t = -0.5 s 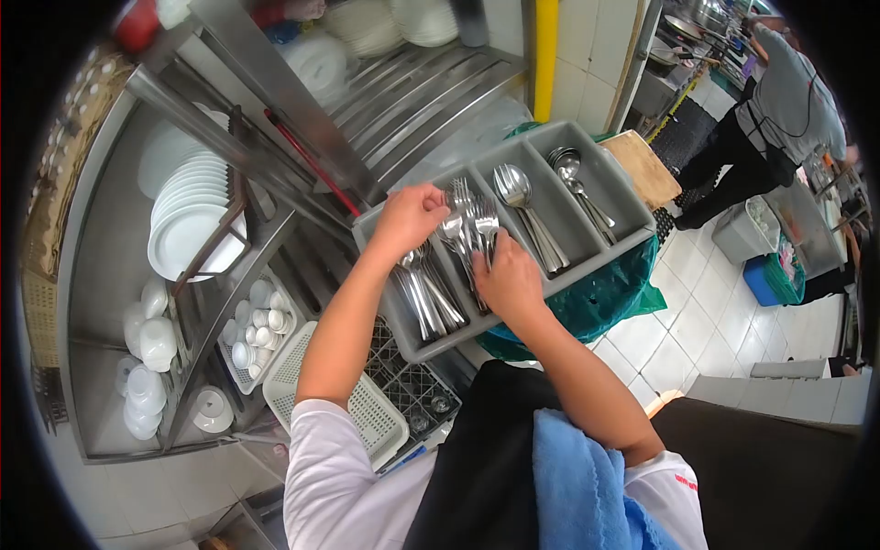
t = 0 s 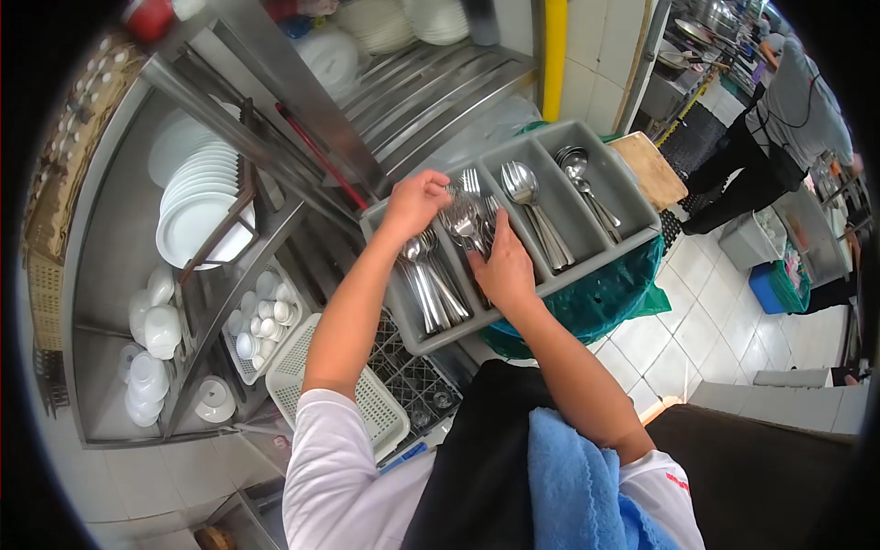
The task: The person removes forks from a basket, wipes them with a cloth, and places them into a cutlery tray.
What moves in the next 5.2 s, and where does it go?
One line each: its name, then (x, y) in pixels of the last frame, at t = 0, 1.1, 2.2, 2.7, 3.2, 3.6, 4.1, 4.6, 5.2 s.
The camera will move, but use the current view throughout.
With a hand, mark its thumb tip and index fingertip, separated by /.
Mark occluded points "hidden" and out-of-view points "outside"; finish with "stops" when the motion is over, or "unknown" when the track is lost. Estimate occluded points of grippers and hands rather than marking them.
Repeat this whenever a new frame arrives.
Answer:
metal spoon: hidden (475, 218) (519, 204) hidden hidden hidden hidden hidden hidden
left hand: (446, 199)/(447, 185) (460, 190)/(459, 163) (447, 221)/(439, 198) (444, 217)/(437, 191) (448, 184)/(439, 175) (468, 186)/(471, 180) (430, 144)/(430, 142) (461, 183)/(457, 183) (445, 173)/(436, 170)
right hand: (472, 253)/(500, 211) (472, 205)/(483, 195) (513, 224)/(524, 225) (465, 256)/(494, 216) (466, 243)/(494, 234) (466, 258)/(495, 220) (471, 242)/(499, 221) (479, 261)/(506, 228) (456, 241)/(486, 234)

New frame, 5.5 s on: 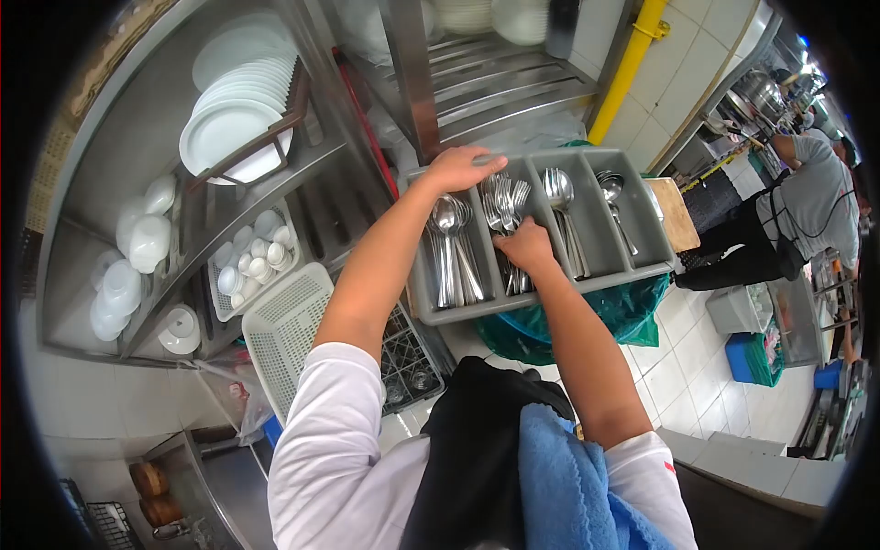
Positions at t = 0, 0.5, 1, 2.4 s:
bunch of metal forks: (510, 224) (521, 209) (517, 210) (721, 341)
left hand: (504, 163)/(487, 154) (472, 125)/(483, 143) (479, 145)/(525, 163) (464, 242)/(428, 238)
right hand: (495, 239)/(524, 228) (507, 235)/(528, 213) (495, 238)/(509, 215) (707, 346)/(707, 336)

